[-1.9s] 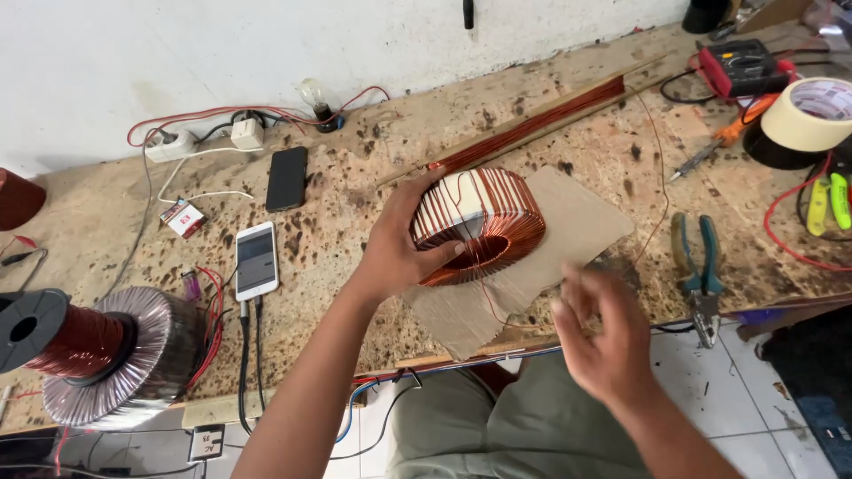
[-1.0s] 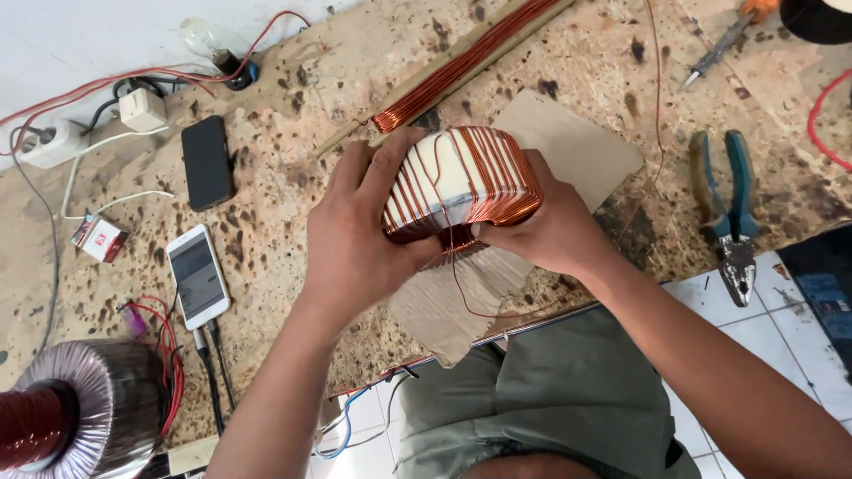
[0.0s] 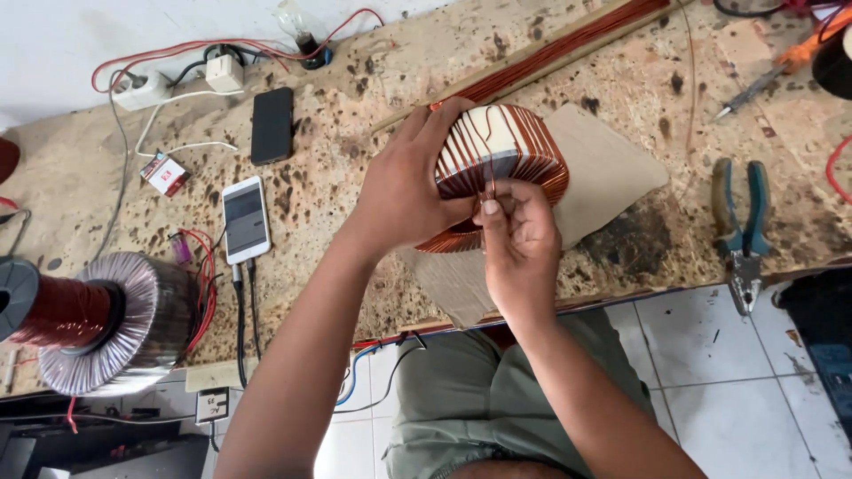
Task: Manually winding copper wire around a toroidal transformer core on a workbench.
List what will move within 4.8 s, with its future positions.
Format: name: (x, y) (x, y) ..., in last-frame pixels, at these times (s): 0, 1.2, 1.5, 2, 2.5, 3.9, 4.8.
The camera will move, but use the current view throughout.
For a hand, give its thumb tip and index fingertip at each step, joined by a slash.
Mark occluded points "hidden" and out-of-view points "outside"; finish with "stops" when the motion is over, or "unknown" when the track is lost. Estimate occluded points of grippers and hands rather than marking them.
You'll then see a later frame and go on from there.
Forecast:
toroidal core with copper windings and cream tape: (495, 166) (484, 181) (481, 181) (488, 180) (446, 218) (491, 185) (502, 180)
left hand: (474, 199)/(466, 105) (467, 178)/(457, 105) (465, 175)/(454, 107) (473, 185)/(457, 108) (466, 168)/(442, 101) (476, 180)/(464, 117) (487, 212)/(459, 123)
right hand: (490, 204)/(492, 192) (492, 230)/(482, 192) (490, 232)/(480, 195) (491, 214)/(476, 210) (509, 189)/(510, 200) (490, 219)/(478, 206) (625, 144)/(613, 142)

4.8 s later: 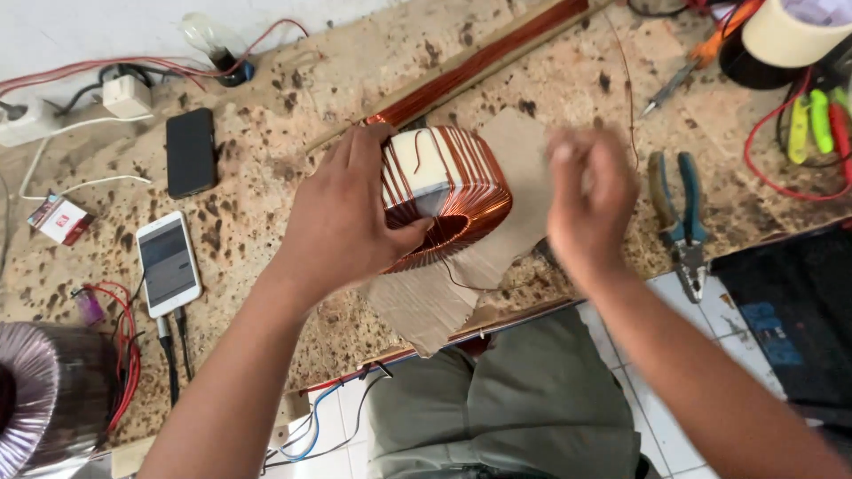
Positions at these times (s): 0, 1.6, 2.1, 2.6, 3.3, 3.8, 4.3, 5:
toroidal core with copper windings and cream tape: (439, 193) (427, 205) (424, 206) (422, 208) (414, 193) (408, 185) (418, 187) (432, 194)
wooden shuttle wound with copper wire: (479, 64) outside outside outside outside (591, 370) (550, 370) (429, 240)
left hand: (428, 228)/(387, 136) (432, 224)/(385, 138) (424, 225)/(376, 137) (423, 228)/(374, 141) (417, 201)/(365, 115) (413, 176)/(359, 101) (429, 195)/(375, 110) (425, 225)/(386, 129)
right hand: (557, 146)/(545, 145) outside unknown

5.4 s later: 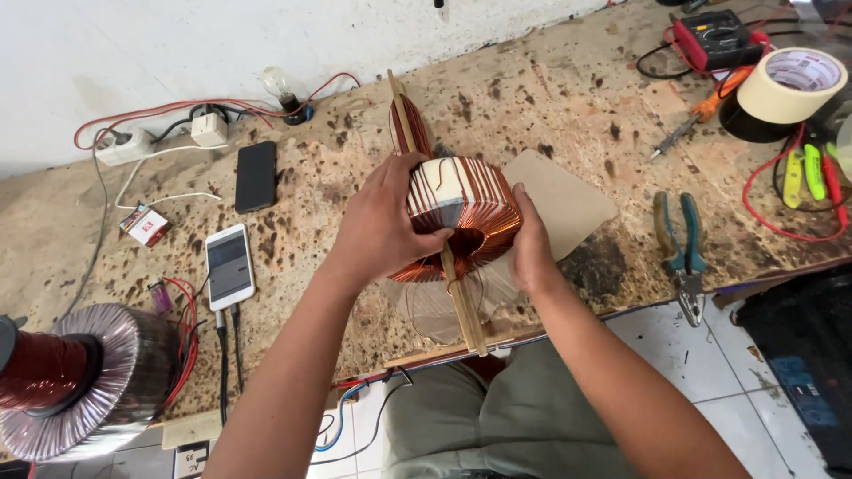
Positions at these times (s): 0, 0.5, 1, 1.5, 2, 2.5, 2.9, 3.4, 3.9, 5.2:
toroidal core with copper windings and cream tape: (457, 213) (463, 213) (462, 218) (462, 214) (462, 217) (463, 203) (466, 203) (465, 200) (448, 185) (454, 193)
wooden shuttle wound with copper wire: (433, 200) (433, 200) (432, 206) (430, 202) (489, 115) (517, 97) (429, 98) stops
left hand: (450, 237)/(422, 161) (454, 237)/(427, 162) (457, 239)/(429, 163) (452, 245)/(421, 167) (448, 263)/(430, 175) (451, 244)/(425, 167) (460, 245)/(431, 167) (459, 240)/(436, 163) (438, 221)/(427, 162) (426, 156)/(428, 161)
right hand: (515, 184)/(491, 183) (533, 302)/(511, 278) (511, 329)/(488, 304) (441, 133)/(434, 164) (469, 136)/(477, 114) (505, 85)/(535, 93) (473, 166)/(461, 176) (443, 58)/(429, 49) (408, 80)/(403, 74) (398, 69)/(379, 57)

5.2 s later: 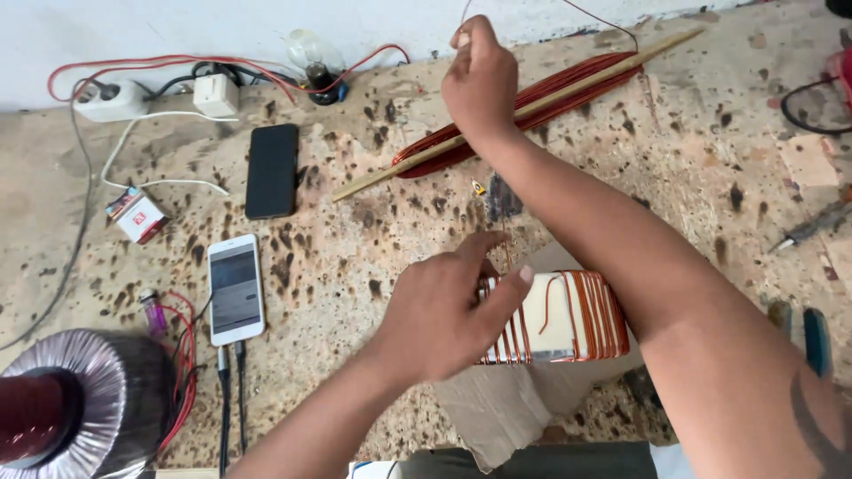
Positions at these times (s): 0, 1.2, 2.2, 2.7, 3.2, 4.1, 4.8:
toroidal core with copper windings and cream tape: (549, 317) (530, 327) (539, 407) (537, 377) (532, 317) (537, 322) (528, 323)
left hand: (524, 270)/(510, 241) (526, 252)/(475, 307) outside/(541, 397) (548, 434)/(521, 302) (537, 372)/(529, 261) (533, 369)/(525, 274) (541, 375)/(524, 273)
right hand: (471, 66)/(452, 49) (517, 232)/(511, 228) (572, 366)/(561, 329) (564, 333)/(557, 302) (539, 272)/(520, 253) (607, 303)/(581, 248) (549, 270)/(541, 263)

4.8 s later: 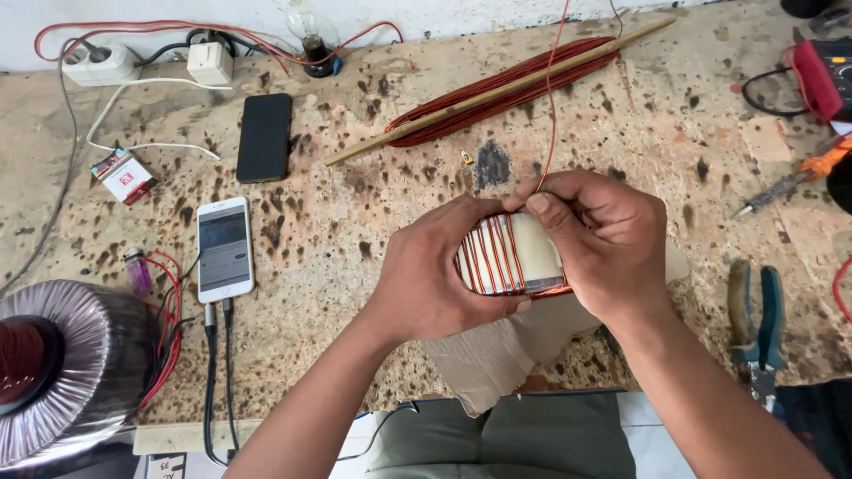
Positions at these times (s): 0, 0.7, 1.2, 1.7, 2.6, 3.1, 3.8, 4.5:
toroidal core with copper windings and cream tape: (513, 253) (525, 266) (530, 256) (535, 253) (531, 255) (533, 249) (543, 263) (540, 261)
wooden shuttle wound with copper wire: (503, 90) (503, 90) (503, 90) (503, 90) (503, 90) (503, 90) (503, 90) (513, 144)
left hand: (524, 302)/(510, 206) (536, 320)/(517, 223) (530, 308)/(514, 211) (532, 308)/(519, 208) (529, 303)/(516, 209) (526, 302)/(516, 206) (527, 301)/(514, 214) (524, 296)/(515, 198)
right hand: (533, 200)/(525, 197) (591, 341)/(555, 302) (640, 404)/(563, 425) (552, 378)/(531, 360) (600, 391)/(549, 435) (540, 361)/(501, 355) (593, 396)/(554, 354) (558, 172)/(579, 134)

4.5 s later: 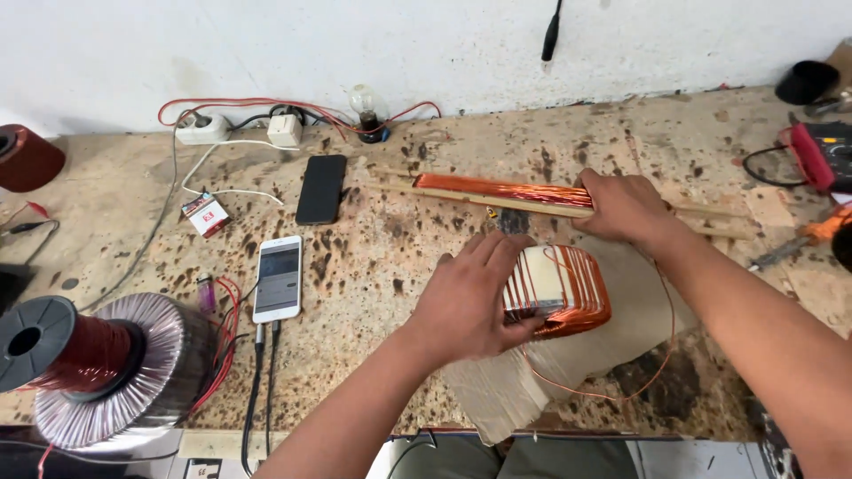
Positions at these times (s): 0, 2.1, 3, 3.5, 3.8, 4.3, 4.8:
wooden shuttle wound with copper wire: (532, 197) outside (510, 238) (508, 240) (580, 193) (636, 158) (590, 147)
left hand: (537, 320)/(530, 237) (555, 308)/(537, 224) (537, 317)/(532, 235) (526, 331)/(522, 242) (526, 333)/(526, 246) (518, 331)/(517, 247) (516, 333)/(515, 245)
right hand: (574, 223)/(593, 192) outside (585, 219)/(524, 237) (511, 306)/(498, 244) (562, 187)/(567, 196) (617, 154)/(616, 164) (582, 141)/(559, 162)

